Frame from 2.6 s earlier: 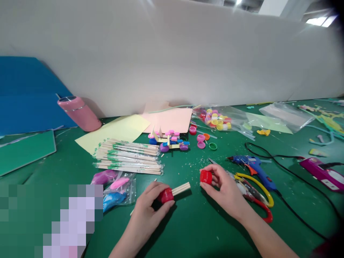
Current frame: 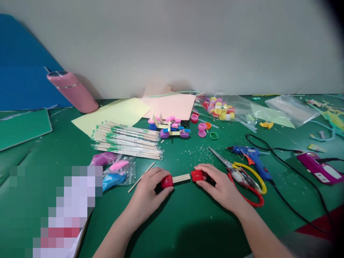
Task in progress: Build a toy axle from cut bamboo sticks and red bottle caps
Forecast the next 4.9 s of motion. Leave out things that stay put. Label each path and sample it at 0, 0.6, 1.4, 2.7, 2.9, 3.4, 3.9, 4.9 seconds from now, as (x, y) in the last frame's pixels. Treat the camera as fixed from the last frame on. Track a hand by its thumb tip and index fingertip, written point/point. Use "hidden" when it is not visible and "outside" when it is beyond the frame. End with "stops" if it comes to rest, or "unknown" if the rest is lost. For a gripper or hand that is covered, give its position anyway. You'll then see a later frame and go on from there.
left hand: (170, 186)/(173, 179) (171, 187)/(175, 182) (171, 187)/(173, 177) (178, 181)/(178, 183) stops

